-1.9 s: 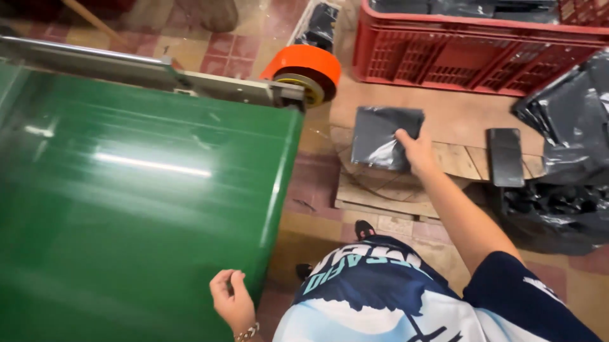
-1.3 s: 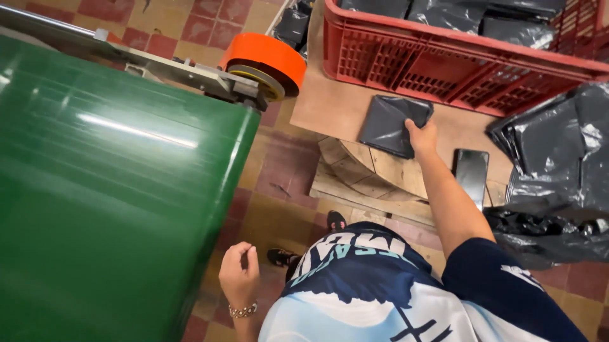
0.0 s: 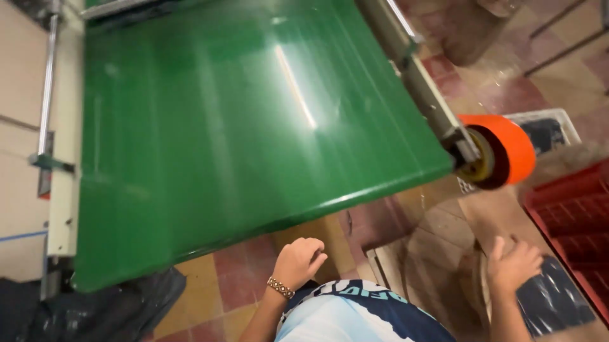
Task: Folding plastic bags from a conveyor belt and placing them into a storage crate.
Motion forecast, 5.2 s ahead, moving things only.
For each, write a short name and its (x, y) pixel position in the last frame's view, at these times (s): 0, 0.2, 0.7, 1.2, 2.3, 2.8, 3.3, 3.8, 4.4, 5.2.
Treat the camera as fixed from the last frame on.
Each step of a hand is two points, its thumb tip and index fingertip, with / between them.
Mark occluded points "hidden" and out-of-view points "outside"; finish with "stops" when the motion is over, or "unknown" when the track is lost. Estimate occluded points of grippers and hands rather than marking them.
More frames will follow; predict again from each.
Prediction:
black plastic bag: hidden (209, 29) (209, 29) (246, 106) (287, 97) (278, 86) (272, 80) (271, 84) (280, 99) (288, 116)
left hand: (323, 256)/(318, 256) (294, 248)/(290, 247) (259, 238)/(251, 220) (288, 221)/(290, 194) (253, 101)/(247, 102) (251, 108)/(245, 114) (262, 162)/(251, 157) (271, 151)/(258, 140) (306, 127)/(299, 119) (250, 136)/(248, 133)
right hand: (497, 237)/(513, 236) (412, 202)/(419, 196) (333, 159)/(343, 147) (361, 169)/(384, 160) (333, 73)/(337, 86) (329, 94)/(341, 99) (346, 136)/(357, 136) (342, 123)/(351, 117) (312, 90)/(316, 78) (337, 133)/(330, 129)

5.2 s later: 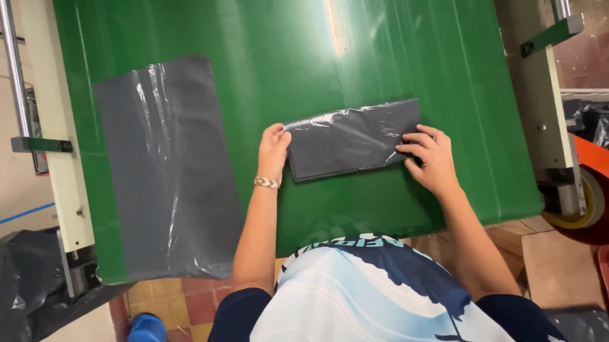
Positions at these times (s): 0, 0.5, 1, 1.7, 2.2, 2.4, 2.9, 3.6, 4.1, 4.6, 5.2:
black plastic bag: (352, 140) (354, 139) (358, 140) (382, 150) (376, 155) stops
black plastic bag: (169, 169) (169, 169) (169, 169) (169, 169) (169, 169) (174, 171) (172, 176) (163, 151) (196, 124) (192, 124) (184, 148)
left hand: (289, 133)/(284, 124) (350, 152)/(333, 121) (319, 175)/(314, 178) (358, 146)/(345, 145) (301, 186)/(285, 178) (238, 212)/(213, 206) (238, 221)/(230, 201) (84, 156)/(136, 168) (123, 128)/(122, 131) (114, 129)/(83, 122) (87, 133)/(119, 132)
right hand: (407, 155)/(399, 149) (354, 147)/(365, 111) (336, 186)/(330, 157) (394, 162)/(389, 158) (371, 208)/(372, 198) (305, 261)/(289, 256) (223, 280)/(200, 281) (189, 174)/(192, 166) (207, 87)/(216, 75) (198, 77)/(202, 50) (206, 151)/(193, 148)

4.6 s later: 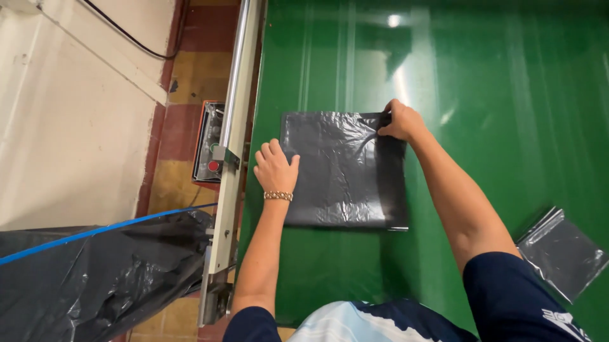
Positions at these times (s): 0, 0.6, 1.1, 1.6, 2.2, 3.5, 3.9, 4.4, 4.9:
black plastic bag: (344, 169) (339, 191) (341, 197) (355, 205) (371, 215) (565, 249) (553, 249) outside outside
left hand: (299, 159)/(279, 146) (266, 155)/(288, 161) (305, 233)/(302, 215) (318, 248)/(314, 250) (343, 205)/(336, 209) (539, 227)/(523, 221) (529, 228)/(520, 214) outside outside
right hand: (378, 132)/(388, 110) (391, 204)/(389, 198) (389, 220)/(385, 218) (333, 258)/(327, 234) (387, 228)/(379, 228) (577, 268)/outside (584, 273)/outside outside outside

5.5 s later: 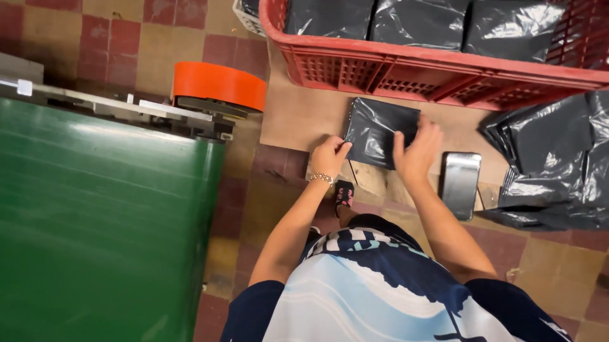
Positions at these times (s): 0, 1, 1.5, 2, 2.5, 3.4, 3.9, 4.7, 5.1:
black plastic bag: (383, 133) (362, 133) (345, 157) hidden hidden (269, 233) (269, 233) hidden hidden
black plastic bag: hidden hidden hidden outside outside outside outside (23, 298) outside
left hand: (351, 145)/(344, 145) (345, 153)/(337, 154) (300, 241)/(300, 242) (199, 328)/(202, 323) outside (159, 329)/(161, 325) outside (33, 289)/(30, 294) (30, 298)/(53, 279)
right hand: (392, 134)/(412, 118) (340, 140)/(340, 111) (346, 142)/(349, 129) (199, 262)/(196, 262) (144, 288)/(136, 282) (181, 230)/(195, 205) (138, 245)/(152, 252) (59, 219)/(34, 201) (39, 228)/(29, 226)

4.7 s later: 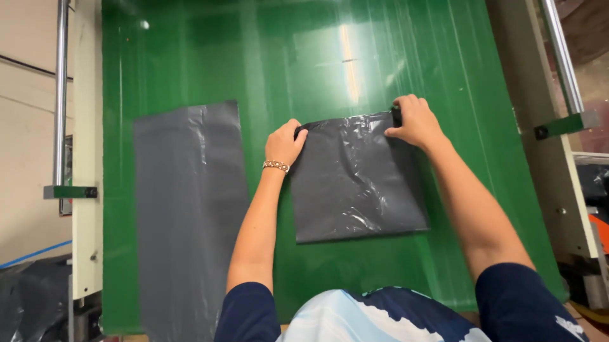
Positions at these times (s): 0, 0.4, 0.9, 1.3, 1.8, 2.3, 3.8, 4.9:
black plastic bag: (357, 177) (352, 176) (347, 208) (349, 213) (344, 211) (351, 221) (374, 219) (374, 219)
black plastic bag: (188, 219) (188, 219) (188, 219) (188, 219) (188, 219) (188, 219) (184, 243) (180, 178)
left hand: (306, 132)/(298, 131) (322, 154)/(333, 158) (280, 180)/(289, 177) (312, 200)/(297, 183) (334, 233)/(318, 195) (329, 250)/(324, 250) (229, 268)/(199, 258) (93, 168)/(138, 177)
right hand: (386, 134)/(397, 105) (387, 131)/(388, 122) (404, 220)/(398, 216) (391, 226)/(393, 208) (369, 205)/(383, 171) (333, 256)/(325, 234) (282, 328)/(253, 325) (209, 143)/(211, 138)

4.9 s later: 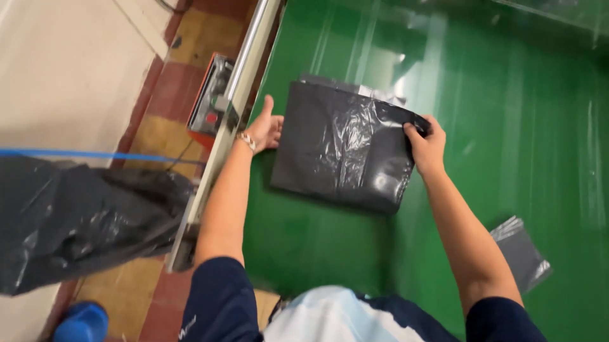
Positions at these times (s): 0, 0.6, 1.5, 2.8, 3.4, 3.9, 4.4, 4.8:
black plastic bag: (344, 144) (344, 136) (335, 159) (342, 186) (352, 187) (495, 245) (481, 241) (511, 264)
left hand: (270, 99)/(291, 125) (303, 119)/(298, 112) (291, 140)/(280, 125) (335, 174)/(327, 178) (366, 184)/(355, 177) (519, 231)/(499, 222) (509, 232)/(494, 219) (546, 267)/(544, 255)
right hand: (407, 126)/(412, 123) (387, 110)/(400, 90) (381, 185)/(375, 178) (363, 203)/(357, 198) (373, 208)/(373, 201) (530, 272)/(570, 268) (522, 269)/(554, 261) (552, 288)/(608, 276)

